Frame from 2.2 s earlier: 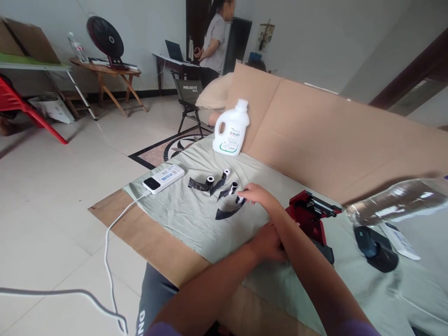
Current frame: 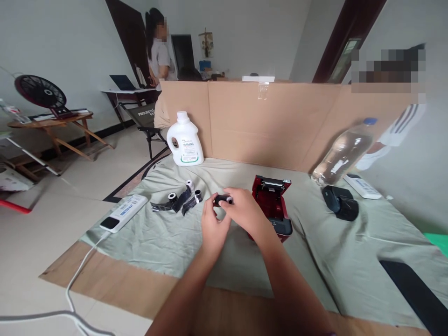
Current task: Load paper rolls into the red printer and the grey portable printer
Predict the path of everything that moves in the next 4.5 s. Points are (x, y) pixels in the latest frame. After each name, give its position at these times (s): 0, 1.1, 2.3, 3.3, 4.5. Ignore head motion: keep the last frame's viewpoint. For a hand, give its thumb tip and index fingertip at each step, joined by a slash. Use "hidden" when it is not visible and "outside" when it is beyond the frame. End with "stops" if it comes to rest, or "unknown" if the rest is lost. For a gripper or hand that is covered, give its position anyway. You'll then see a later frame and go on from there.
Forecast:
red printer with black lid: (272, 207) (272, 207) (272, 207) (269, 213) (270, 217)
black paper roll with white core: (222, 201) (225, 206) (268, 210) (272, 229) (271, 229)
left hand: (230, 208)/(221, 193) (218, 200)/(225, 199) (258, 237)/(271, 227) (260, 239)/(270, 230) (254, 225)/(257, 207)
right hand: (223, 200)/(220, 192) (237, 207)/(222, 199) (273, 209)/(267, 209) (288, 212)/(287, 197) (286, 213)/(283, 197)

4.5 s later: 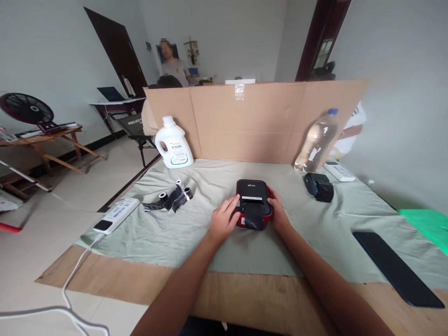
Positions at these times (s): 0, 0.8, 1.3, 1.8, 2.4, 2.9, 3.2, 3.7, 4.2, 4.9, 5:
red printer with black lid: (253, 203) (252, 203) (241, 188) (187, 163) (180, 170) stops
grey portable printer: (317, 186) (317, 186) (317, 186) (317, 186) (317, 186) (317, 184) (317, 186) (257, 188) (247, 196) stops
black paper roll with white core: (253, 215) (253, 215) (240, 197) (182, 152) (178, 157) stops
black paper roll with white core: (325, 192) (325, 192) (325, 192) (325, 192) (325, 192) hidden hidden hidden (247, 203) stops
left hand: (238, 212)/(239, 196) (238, 209)/(241, 199) (226, 190)/(227, 179) (174, 163)/(178, 160) (166, 168)/(167, 162) (247, 222)/(251, 209) (254, 233)/(257, 216) (257, 245)/(264, 228) (259, 257)/(274, 253) (231, 191)/(231, 193) (232, 189)/(232, 188)
right hand: (267, 198)/(265, 186) (267, 197)/(264, 187) (244, 202)/(244, 189) (186, 173)/(191, 158) (191, 177)/(195, 168) (314, 190)/(323, 186) (309, 187)/(325, 179) (251, 192)/(267, 173) (246, 187)/(258, 178) (258, 191)/(254, 188) (258, 192)/(254, 188)

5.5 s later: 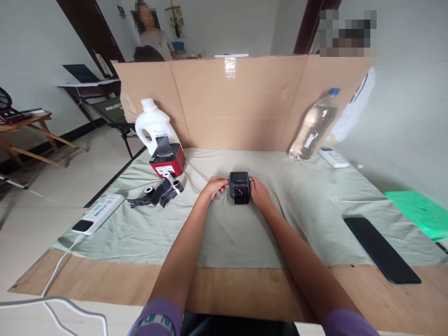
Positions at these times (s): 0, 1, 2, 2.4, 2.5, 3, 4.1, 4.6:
black paper roll with white core: (148, 193) (148, 193) (148, 193) (148, 193) (148, 193) (148, 193) (142, 193) (153, 173)
black paper roll with white core: (241, 194) (241, 194) (241, 194) (241, 194) (241, 194) (242, 184) (153, 213) (153, 213)
left hand: (229, 184)/(229, 184) (229, 178)/(229, 182) (231, 171)/(230, 180) (234, 168)/(231, 172) (238, 173)/(236, 173) (238, 176)/(238, 172) (144, 200)/(143, 188) (160, 178)/(153, 167)

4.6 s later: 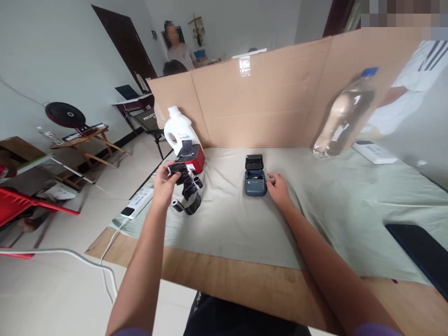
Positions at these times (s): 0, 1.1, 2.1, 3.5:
black paper roll with white core: (176, 169) (254, 177) (253, 179) (257, 189)
left hand: (181, 173)/(176, 164) (255, 189)/(251, 182) (255, 189)/(251, 183) (256, 197)/(255, 196)
right hand: (269, 180)/(266, 175) (255, 167)/(253, 168) (256, 170)/(254, 170) (253, 176)/(255, 168)

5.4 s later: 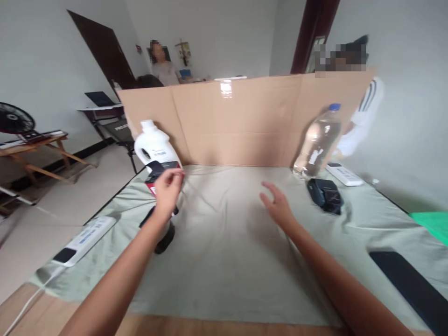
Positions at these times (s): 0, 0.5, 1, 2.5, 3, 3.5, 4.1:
red printer with black lid: (157, 178) (162, 175) (179, 166) (232, 217) stops
black paper roll with white core: (155, 169) (159, 168) (181, 151) (233, 198) stops
left hand: (180, 174)/(183, 172) (150, 179)/(155, 179) (175, 178)/(174, 163) (216, 229)/(214, 208) (217, 230)/(215, 208) (216, 230)/(217, 214) (210, 220)/(218, 219)
right hand: (264, 191)/(262, 181) (161, 189)/(175, 167) (185, 181)/(209, 153) unknown

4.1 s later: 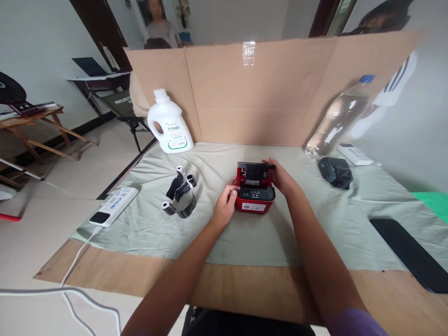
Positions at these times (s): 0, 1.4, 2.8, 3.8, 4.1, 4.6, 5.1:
black paper roll with white core: (255, 174) hidden (219, 178) (219, 175) (208, 180) (207, 179) (201, 181)
left hand: (235, 190)/(241, 190) (237, 194)/(241, 186) (208, 181)/(210, 181) (210, 182)/(209, 175) (211, 182)/(208, 174) (212, 182)/(204, 175) (205, 180)/(203, 173)
right hand: (269, 159)/(259, 162) (251, 183)/(251, 182) (219, 178)/(215, 174) unknown

